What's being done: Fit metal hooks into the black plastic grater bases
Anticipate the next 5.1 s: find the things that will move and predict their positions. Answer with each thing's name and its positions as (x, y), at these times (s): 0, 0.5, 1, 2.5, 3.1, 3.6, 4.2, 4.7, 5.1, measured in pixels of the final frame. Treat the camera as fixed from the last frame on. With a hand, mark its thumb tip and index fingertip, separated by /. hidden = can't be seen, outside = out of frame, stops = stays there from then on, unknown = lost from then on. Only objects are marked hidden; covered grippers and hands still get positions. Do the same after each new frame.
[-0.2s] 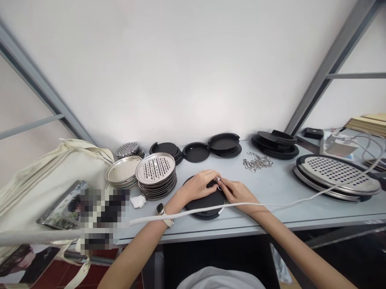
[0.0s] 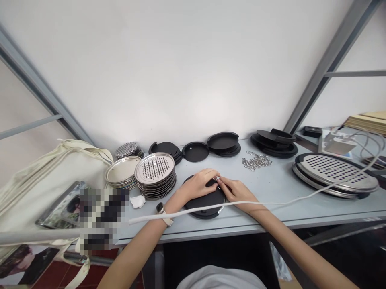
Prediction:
left hand: (216, 184)/(222, 180) (216, 185)/(222, 181) (216, 184)/(221, 181) (219, 183)/(215, 184) (217, 180)/(216, 181) (215, 177)/(217, 175) (214, 186)/(209, 186) (211, 182)/(204, 185) (209, 176)/(203, 184)
right hand: (219, 183)/(217, 188) (220, 184)/(216, 186) (221, 185)/(220, 190) (222, 185)/(228, 192) (224, 184)/(222, 181) (223, 183)/(223, 185) (223, 183)/(222, 185) (223, 183)/(222, 186) (224, 179)/(224, 183)

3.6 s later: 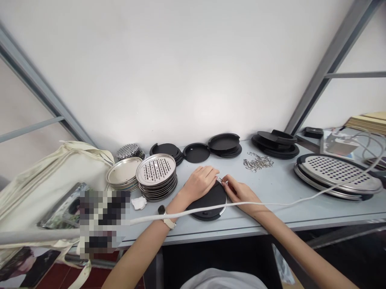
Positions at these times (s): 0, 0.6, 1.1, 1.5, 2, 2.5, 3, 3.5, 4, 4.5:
small metal hook: (221, 181) (220, 180) (220, 179) (221, 177) (209, 175) (210, 176) (210, 177) (210, 177) hidden hidden
left hand: (217, 178)/(219, 176) (216, 188)/(210, 187) (213, 183)/(206, 187) (210, 178)/(205, 185) (207, 174)/(209, 172) (208, 176)/(211, 175) (207, 176)/(209, 176) stops
right hand: (225, 185)/(224, 187) (225, 184)/(223, 186) (224, 184)/(223, 187) (226, 181)/(225, 184) (213, 178)/(211, 181) (214, 181)/(213, 181) (215, 180)/(215, 182) stops

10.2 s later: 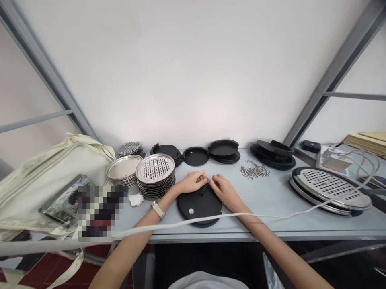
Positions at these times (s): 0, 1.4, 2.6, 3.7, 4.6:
round black plastic grater base: (200, 203) (200, 203) (200, 204) (199, 206) (203, 194)
small metal hook: (208, 180) (209, 181) (209, 180) (209, 182) (202, 171)
left hand: (208, 180)/(205, 183) (208, 179)/(209, 180) (206, 180)/(208, 180) (206, 181)/(209, 182) (199, 174)/(203, 175)
right hand: (210, 180)/(215, 188) (212, 178)/(214, 187) (211, 180)/(214, 189) (213, 182)/(214, 186) (205, 171)/(209, 176)

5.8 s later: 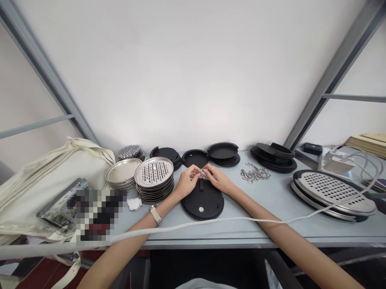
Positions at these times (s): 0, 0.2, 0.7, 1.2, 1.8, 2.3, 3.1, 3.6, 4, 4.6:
right hand: (205, 172)/(205, 175) (205, 177)/(204, 180) (207, 179)/(206, 180) (206, 176)/(207, 179) (203, 173)/(206, 179) (203, 173)/(206, 180) (205, 174)/(206, 180) (203, 173)/(205, 180) stops

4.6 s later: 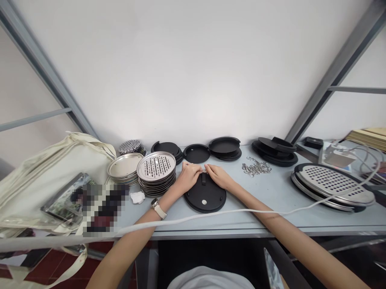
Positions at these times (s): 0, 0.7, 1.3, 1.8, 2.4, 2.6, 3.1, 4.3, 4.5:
left hand: (201, 172)/(203, 175) (202, 171)/(204, 174) (202, 171)/(204, 174) (203, 171)/(204, 174) (202, 172)/(203, 174) (202, 172)/(203, 175) (201, 172)/(203, 175) (211, 177)/(208, 176) (224, 219)/(215, 201)

